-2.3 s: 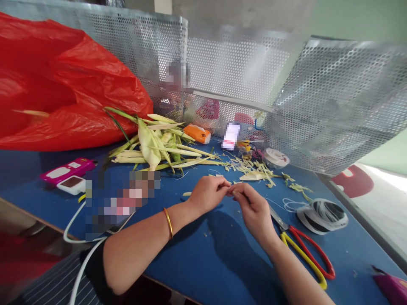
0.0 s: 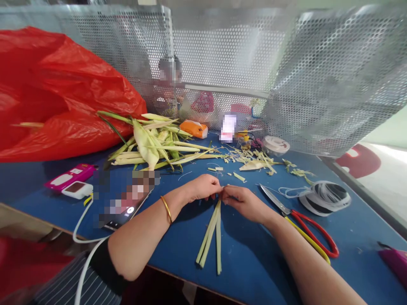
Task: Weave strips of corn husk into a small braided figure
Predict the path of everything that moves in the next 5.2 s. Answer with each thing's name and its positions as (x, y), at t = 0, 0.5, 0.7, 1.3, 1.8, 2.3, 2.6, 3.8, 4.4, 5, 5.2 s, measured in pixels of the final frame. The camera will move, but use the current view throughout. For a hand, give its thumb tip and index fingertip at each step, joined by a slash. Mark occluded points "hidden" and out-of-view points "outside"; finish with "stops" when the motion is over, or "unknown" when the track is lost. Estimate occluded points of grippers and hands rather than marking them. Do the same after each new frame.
bundle of corn husk strips: (214, 227) (214, 226) (215, 227) (216, 226) (218, 225) (217, 224) (217, 219) (217, 217) (218, 217) (216, 213) (214, 213)
left hand: (220, 190)/(218, 195) (231, 185)/(222, 193) (230, 188)/(225, 194) (233, 198)/(227, 197) (233, 193)/(227, 192) (230, 195)/(226, 191) (228, 194)/(225, 191) (224, 186)/(224, 190) (225, 186)/(225, 189) (214, 180)/(214, 185) (213, 179)/(214, 184)
right hand: (224, 199)/(223, 206) (225, 200)/(225, 206) (225, 200)/(229, 206) (231, 181)/(228, 186) (226, 195)/(230, 199) (228, 200)/(231, 203) (229, 188)/(229, 182) (228, 191)/(224, 190) (226, 188)/(229, 190) (230, 189)/(232, 193) (228, 184)/(231, 189)

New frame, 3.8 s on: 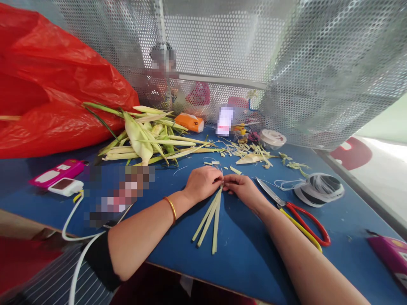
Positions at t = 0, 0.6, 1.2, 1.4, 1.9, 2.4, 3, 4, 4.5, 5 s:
left hand: (220, 181)/(220, 184) (220, 180)/(221, 183) (210, 175)/(210, 179) (209, 174)/(210, 179) (219, 172)/(220, 176) (218, 175)/(217, 182) (221, 177)/(218, 182) (227, 183)/(225, 184) (230, 181)/(225, 183) (226, 180)/(224, 180)
right hand: (224, 185)/(220, 184) (222, 183)/(224, 184) (225, 183)/(228, 187) (223, 178)/(227, 184) (223, 177)/(226, 183) (220, 180)/(226, 187) (221, 182)/(225, 187) (224, 183)/(228, 188) (224, 182)/(225, 185) (226, 179)/(226, 183)

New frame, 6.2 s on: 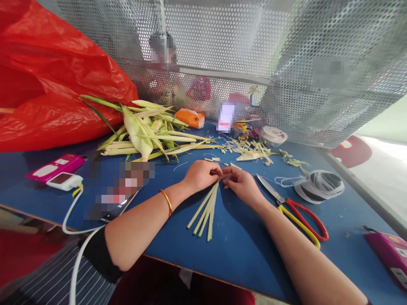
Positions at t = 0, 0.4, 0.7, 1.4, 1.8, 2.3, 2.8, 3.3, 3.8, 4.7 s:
bundle of corn husk strips: (210, 203) (209, 204) (209, 205) (212, 203) (211, 203) (209, 204) (210, 203) (209, 203) (212, 195) (197, 184)
red and yellow handled scissors: (291, 208) (291, 208) (291, 208) (291, 208) (291, 208) (291, 208) (291, 208) (291, 208) (291, 208) (278, 206)
left hand: (218, 176)/(222, 177) (217, 175)/(222, 174) (219, 175)/(216, 178) (221, 175)/(221, 178) (215, 173)/(214, 176) (214, 171)/(212, 174) (220, 172)/(218, 175) (219, 169)/(216, 173) (232, 177)/(225, 178) (219, 160)/(214, 166)
right hand: (224, 182)/(220, 174) (224, 181)/(220, 174) (222, 181)/(219, 174) (224, 177)/(224, 179) (231, 186)/(233, 189) (222, 177)/(224, 181) (221, 176)/(226, 181) (218, 177)/(221, 175) (226, 169)/(225, 171) (265, 190)/(261, 186)

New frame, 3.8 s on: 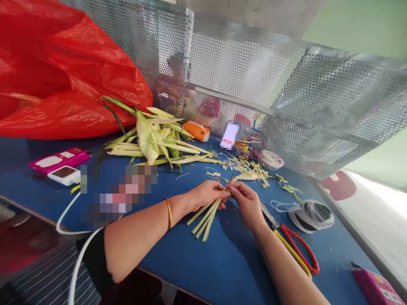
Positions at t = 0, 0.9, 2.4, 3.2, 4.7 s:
bundle of corn husk strips: (212, 210) (200, 197) (210, 176) (201, 196) (215, 195)
red and yellow handled scissors: (286, 236) (276, 230) (234, 233) (243, 231) (263, 241)
left hand: (234, 195)/(227, 195) (224, 176)/(218, 181) (217, 176)/(219, 181) (222, 177)/(219, 181) (220, 172)/(224, 174)
right hand: (230, 187)/(228, 188) (263, 212)/(259, 208) (255, 214)/(219, 219) (246, 212)/(229, 213) (231, 177)/(230, 184)

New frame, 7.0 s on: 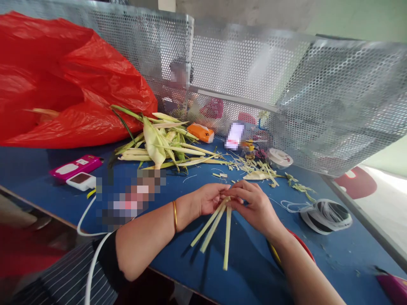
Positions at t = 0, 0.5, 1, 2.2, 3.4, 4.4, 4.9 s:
bundle of corn husk strips: (221, 216) (223, 218) (222, 214) (222, 208) (222, 195) (233, 214) (219, 188)
left hand: (235, 189)/(237, 194) (233, 187)/(239, 193) (234, 187)/(238, 194) (233, 185)/(239, 188) (227, 178)/(231, 176) (257, 206)/(254, 209) (232, 179)/(232, 180)
right hand: (229, 198)/(224, 198) (229, 209)/(223, 209) (225, 204)/(229, 210) (242, 186)/(244, 196) (236, 193)/(235, 190) (234, 186)/(235, 198) (229, 201)/(224, 204)

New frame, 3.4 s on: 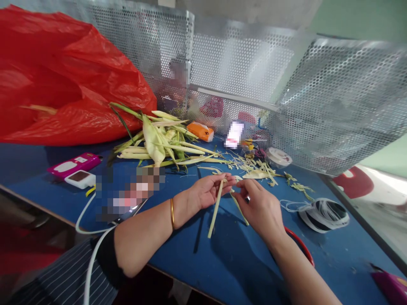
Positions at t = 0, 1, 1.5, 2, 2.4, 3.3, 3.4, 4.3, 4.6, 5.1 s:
bundle of corn husk strips: (221, 193) (232, 212) (218, 187) (219, 186) (235, 188) (231, 183) (233, 183) (238, 187) (236, 191) (231, 194)
left hand: (226, 176)/(231, 175) (255, 205)/(252, 208) (231, 177)/(231, 178) (232, 176)/(233, 176) (237, 176)/(239, 181) (234, 172)/(241, 181) (234, 174)/(242, 181) (239, 174)/(243, 179) (241, 175)/(246, 184) (225, 168)/(231, 174)
right hand: (234, 191)/(234, 189) (233, 185)/(234, 196) (228, 199)/(223, 202) (223, 201)/(216, 194) (242, 191)/(239, 193) (244, 179)/(239, 186) (244, 179)/(239, 185) (243, 177)/(243, 190) (232, 181)/(234, 194) (237, 194)/(229, 189)

